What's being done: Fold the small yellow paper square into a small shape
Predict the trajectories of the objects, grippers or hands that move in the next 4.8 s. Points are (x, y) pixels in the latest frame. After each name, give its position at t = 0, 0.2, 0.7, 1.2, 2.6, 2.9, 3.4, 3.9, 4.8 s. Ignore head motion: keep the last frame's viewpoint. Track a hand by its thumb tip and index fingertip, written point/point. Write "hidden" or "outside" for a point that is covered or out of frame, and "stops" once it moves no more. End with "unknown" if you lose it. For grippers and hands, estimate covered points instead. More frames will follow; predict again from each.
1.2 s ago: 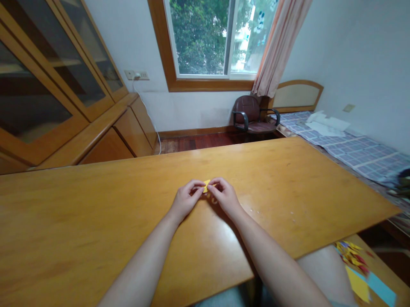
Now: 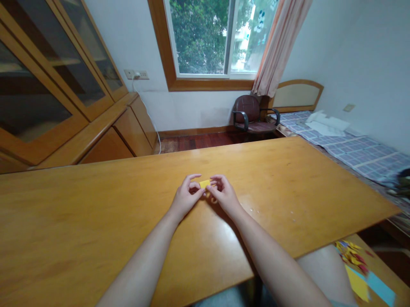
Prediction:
left hand: (205, 188)/(200, 177) (205, 189)/(201, 177) (204, 189)/(202, 179) (204, 189)/(202, 179) (204, 188)/(202, 179) (204, 188)/(202, 180) (206, 189)/(203, 183) (205, 188)/(201, 190) (206, 189)/(202, 192)

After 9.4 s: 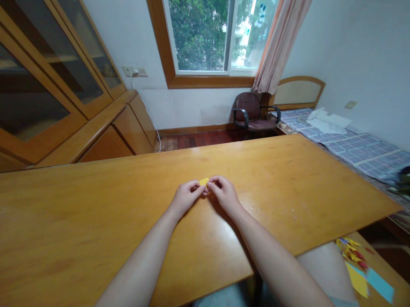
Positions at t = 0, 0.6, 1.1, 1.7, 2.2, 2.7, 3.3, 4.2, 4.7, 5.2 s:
right hand: (209, 184)/(209, 185) (208, 185)/(212, 176) (210, 183)/(214, 176) (212, 182)/(217, 176) (212, 181)/(217, 175) (210, 184)/(214, 176) (208, 186)/(212, 176) (213, 183)/(215, 175) (209, 183)/(210, 177) (209, 184)/(210, 179)

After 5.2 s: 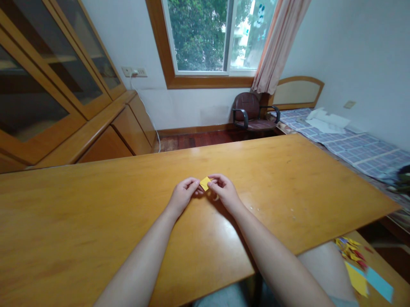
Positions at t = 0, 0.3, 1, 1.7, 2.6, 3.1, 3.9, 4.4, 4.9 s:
right hand: (209, 184)/(209, 179) (208, 184)/(208, 179) (209, 184)/(208, 178) (209, 184)/(207, 178) (208, 186)/(207, 186) stops

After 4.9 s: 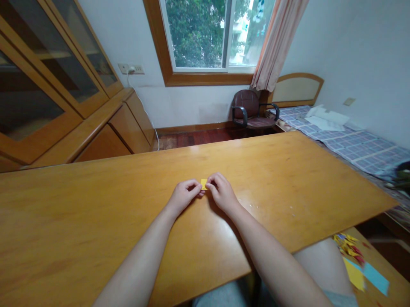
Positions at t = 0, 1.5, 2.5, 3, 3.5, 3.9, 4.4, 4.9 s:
left hand: (203, 187)/(202, 193) (203, 186)/(202, 191) (202, 185)/(201, 186) stops
right hand: (208, 184)/(208, 187) (207, 183)/(211, 174) (207, 184)/(205, 178) (205, 185)/(203, 182) (208, 182)/(207, 176) stops

